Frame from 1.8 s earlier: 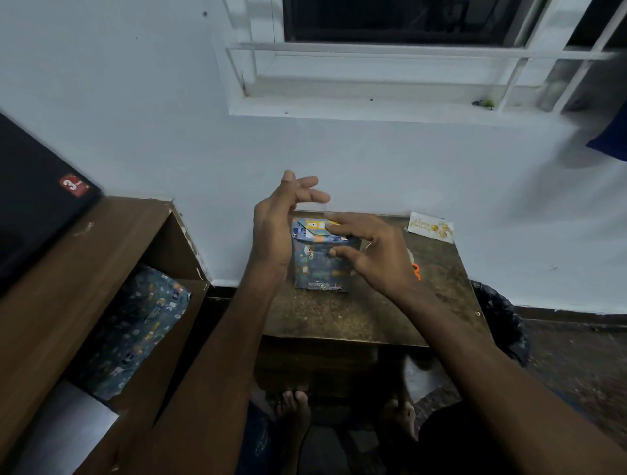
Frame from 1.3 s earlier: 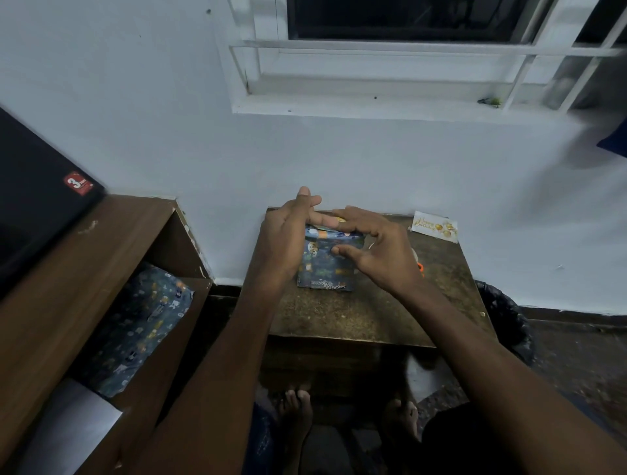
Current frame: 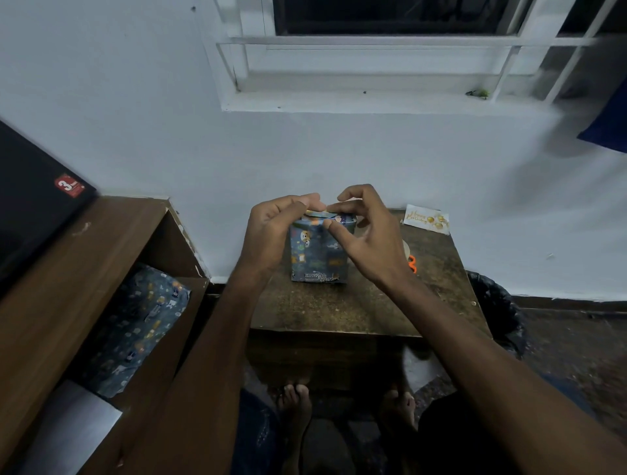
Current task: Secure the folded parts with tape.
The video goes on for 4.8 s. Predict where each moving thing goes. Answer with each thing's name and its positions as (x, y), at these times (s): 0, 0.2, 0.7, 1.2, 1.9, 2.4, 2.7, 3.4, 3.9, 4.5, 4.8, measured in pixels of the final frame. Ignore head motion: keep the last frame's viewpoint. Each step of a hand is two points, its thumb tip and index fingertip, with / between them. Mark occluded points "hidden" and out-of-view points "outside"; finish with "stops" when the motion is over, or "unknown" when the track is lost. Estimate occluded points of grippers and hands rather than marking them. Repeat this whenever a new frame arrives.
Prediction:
left hand: (304, 203)/(322, 209) (305, 202)/(323, 209) (316, 214)/(324, 208) (317, 212)/(321, 212) (316, 209)/(318, 207) (322, 208)/(323, 204) (323, 209)/(325, 207) (323, 209)/(325, 203) (322, 208)/(315, 181) (349, 181)/(362, 165) (360, 187)/(372, 178)
right hand: (327, 222)/(343, 201) (329, 220)/(332, 215) (326, 230)/(325, 232) (329, 235)/(329, 229) (333, 227)/(328, 211) (340, 223)/(330, 216) (331, 220)/(333, 215) (332, 227)/(340, 221) (333, 229)/(338, 223) (343, 237)/(344, 240) (393, 219)/(391, 214)

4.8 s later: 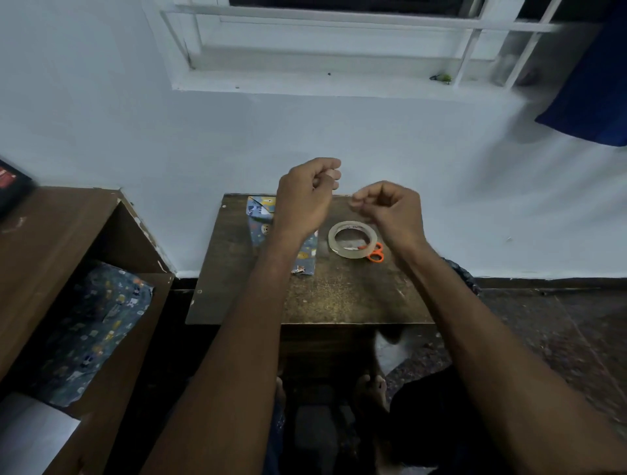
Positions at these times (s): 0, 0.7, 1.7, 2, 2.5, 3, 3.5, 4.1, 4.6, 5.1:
roll of clear tape: (352, 239) (359, 230) (369, 227) (367, 230) (370, 234) (365, 242) (365, 239) (368, 239) (362, 243) (362, 242)
left hand: (324, 174)/(336, 165) (337, 188)/(346, 181) (349, 176)/(358, 187) (356, 195)/(356, 191) (351, 181)/(352, 178) (341, 178)/(343, 175) (352, 206)/(353, 176) (360, 206)/(357, 178) (359, 213)/(357, 186) (348, 211)/(362, 191)
right hand: (359, 207)/(357, 201) (374, 217)/(372, 230) (372, 213)/(363, 220) (363, 217)/(356, 211) (352, 219)/(345, 225) (349, 227)/(345, 235) (352, 220)/(341, 220) (359, 218)/(345, 217) (352, 229)/(342, 215) (382, 240)/(370, 236)

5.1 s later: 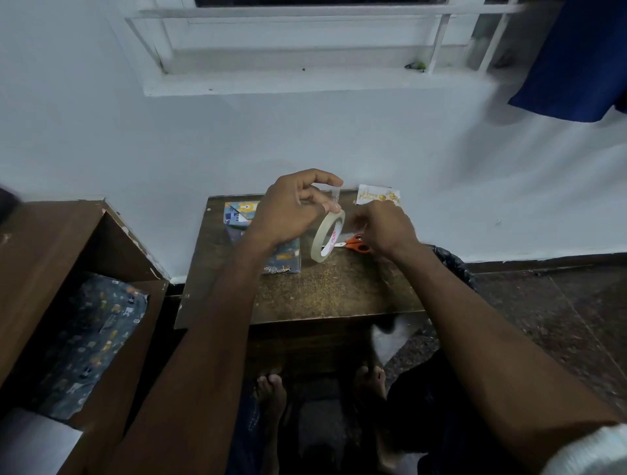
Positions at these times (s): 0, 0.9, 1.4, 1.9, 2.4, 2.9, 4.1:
orange-handled scissors: (353, 244) (361, 213) (356, 216) (355, 213) (354, 234) (354, 252) (354, 252)
left hand: (326, 206)/(338, 185) (315, 214)/(339, 184) (316, 216)/(340, 182) (321, 217)/(340, 183) (330, 204)/(322, 166) (331, 205)/(318, 160) (274, 142)/(289, 138)
right hand: (366, 232)/(354, 229) (374, 227)/(362, 221) (356, 234)/(355, 221) (361, 226)/(346, 210) (356, 240)/(354, 233) (331, 221)/(330, 229) (336, 241)/(327, 229)

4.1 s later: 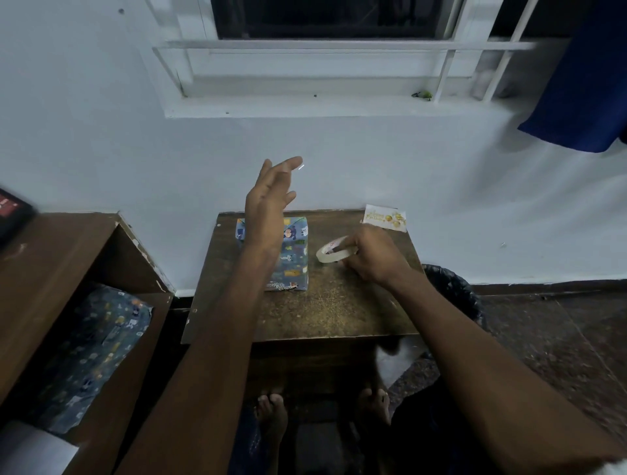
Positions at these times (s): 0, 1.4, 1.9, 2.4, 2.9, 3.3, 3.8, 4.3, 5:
box wrapped in blue patterned paper: (283, 255) (270, 257) (284, 251) (282, 256) (286, 255) (283, 255) (281, 257) (282, 255) (286, 244)
roll of clear tape: (337, 250) hidden (323, 264) stops
left hand: (289, 165)/(303, 161) (222, 203)/(252, 219) (246, 206)/(272, 211) (251, 216)/(282, 227) (252, 214)/(279, 227) (253, 213)/(279, 227) (253, 216)/(276, 230) (250, 211)/(265, 211) (313, 230)/(289, 220)
right hand: (343, 260)/(335, 248) (296, 248)/(270, 225) (281, 246)/(296, 228) (272, 248)/(299, 233) (272, 250)/(297, 234) (291, 231)/(298, 237) (291, 237)/(284, 234) (297, 240)/(281, 230) (289, 247)/(309, 210)

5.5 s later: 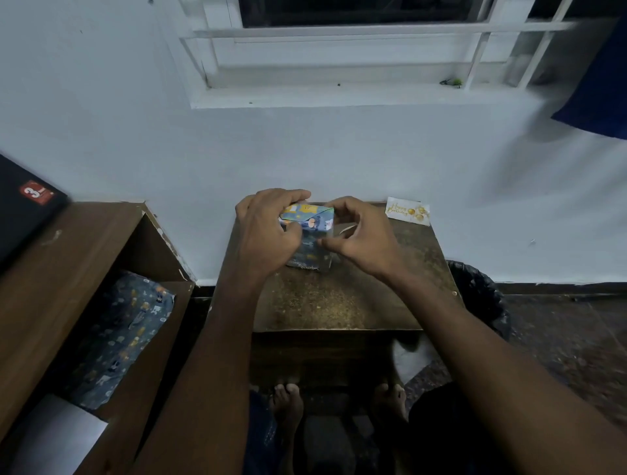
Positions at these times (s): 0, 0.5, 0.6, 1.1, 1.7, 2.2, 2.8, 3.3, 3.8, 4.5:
box wrapped in blue patterned paper: (308, 235) (318, 251) stops
roll of clear tape: (353, 237) (353, 237) (356, 248) (354, 236) (376, 224) (361, 228) (356, 235) (357, 235) (359, 240) (354, 241)
left hand: (291, 226)/(304, 197) (326, 185)/(326, 174) (325, 182)/(325, 173) (330, 188)/(340, 180) (353, 202)/(357, 198) (353, 205)/(353, 198) (352, 194)/(354, 199) (350, 191)/(348, 193) (353, 218)/(350, 193) (356, 214)/(355, 198)
right hand: (323, 244)/(326, 213) (335, 261)/(336, 231) (362, 259)/(360, 238) (370, 246)/(362, 242) (379, 213)/(369, 219) (372, 213)/(360, 218) (357, 223)/(352, 219) (354, 226)/(345, 229) (355, 228)/(345, 232) (388, 252)/(379, 248)

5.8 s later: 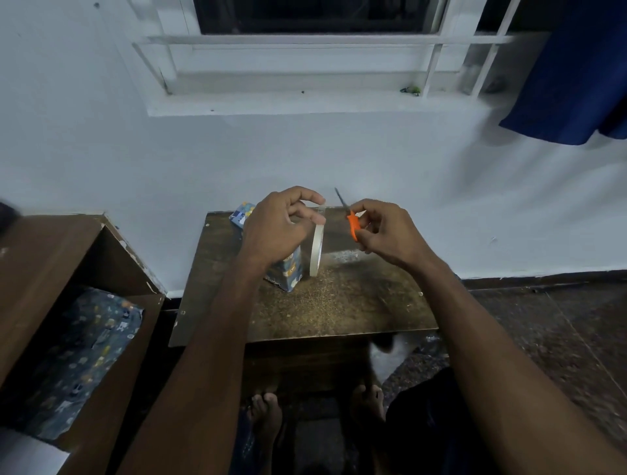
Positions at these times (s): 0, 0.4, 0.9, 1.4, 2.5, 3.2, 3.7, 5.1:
box wrapped in blue patterned paper: (281, 262) (281, 262) (281, 262) (281, 262) (281, 262) (281, 262) (281, 262) (267, 260)
roll of clear tape: (316, 249) (315, 241) (315, 246) (314, 249) (315, 260) (323, 249) (327, 262) (323, 271)
orange-handled scissors: (351, 217) (344, 230) (341, 228) (343, 230) (340, 268) stops
left hand: (306, 220)/(321, 203) (305, 225)/(321, 202) (305, 224)/(323, 201) (310, 227)/(318, 188) (323, 222)/(301, 169) (328, 222)/(279, 156) (259, 180)/(284, 183) (235, 207)/(276, 220)
right hand: (360, 232)/(349, 220) (350, 249)/(344, 235) (349, 241)/(336, 226) (351, 239)/(339, 230) (322, 247)/(316, 252) (329, 232)/(328, 241) (338, 280)/(334, 256) (282, 236)/(275, 225)

